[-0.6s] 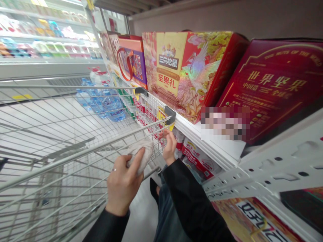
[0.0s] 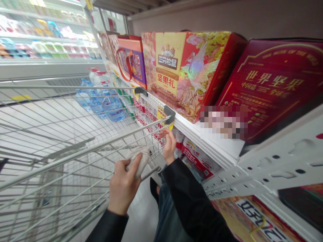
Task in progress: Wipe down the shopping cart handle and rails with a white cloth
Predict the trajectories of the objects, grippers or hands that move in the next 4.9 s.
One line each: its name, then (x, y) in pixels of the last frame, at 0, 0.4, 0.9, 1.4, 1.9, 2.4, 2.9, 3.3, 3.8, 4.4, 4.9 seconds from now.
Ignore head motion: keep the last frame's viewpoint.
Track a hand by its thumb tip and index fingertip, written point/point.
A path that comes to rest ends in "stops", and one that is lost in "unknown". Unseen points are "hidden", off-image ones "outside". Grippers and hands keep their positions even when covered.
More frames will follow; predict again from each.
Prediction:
white cloth: (138, 160) (130, 161) (126, 163) (127, 165) (124, 165) (128, 164) (130, 166) (133, 169) (129, 170) (129, 168) (128, 171)
left hand: (132, 169)/(138, 156) (128, 168)/(130, 155) (126, 171)/(126, 158) (126, 172)/(127, 160) (122, 173)/(123, 159) (124, 173)/(127, 159) (126, 175)/(128, 161) (128, 176)/(132, 161) (125, 177)/(127, 163) stops

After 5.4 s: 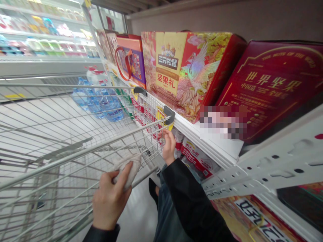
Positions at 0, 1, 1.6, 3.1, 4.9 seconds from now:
white cloth: (128, 171) (124, 173) (125, 172) (108, 179) (114, 179)
left hand: (123, 177)/(126, 164) (121, 178)/(124, 165) (122, 178)/(122, 164) (107, 184)/(106, 168) (113, 185)/(113, 171)

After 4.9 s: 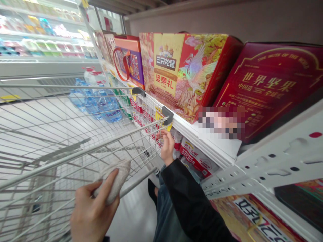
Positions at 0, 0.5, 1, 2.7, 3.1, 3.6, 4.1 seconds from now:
white cloth: (113, 180) (110, 180) (101, 182) (112, 181) (110, 181) stops
left hand: (112, 187)/(112, 172) (110, 185)/(107, 172) (105, 188)/(100, 174) (109, 188)/(108, 175) unknown

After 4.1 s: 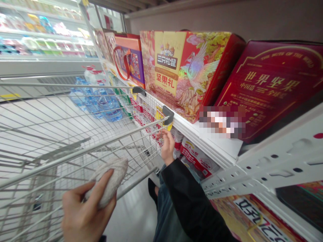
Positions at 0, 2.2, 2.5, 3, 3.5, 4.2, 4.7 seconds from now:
white cloth: (108, 182) (90, 185) (111, 184) (107, 182) (107, 182) (110, 182) (110, 182)
left hand: (108, 186)/(105, 173) (97, 191)/(86, 175) (109, 190)/(110, 176) (107, 188)/(104, 174) (106, 187)/(104, 174) (108, 188)/(108, 174) (109, 187)/(108, 175)

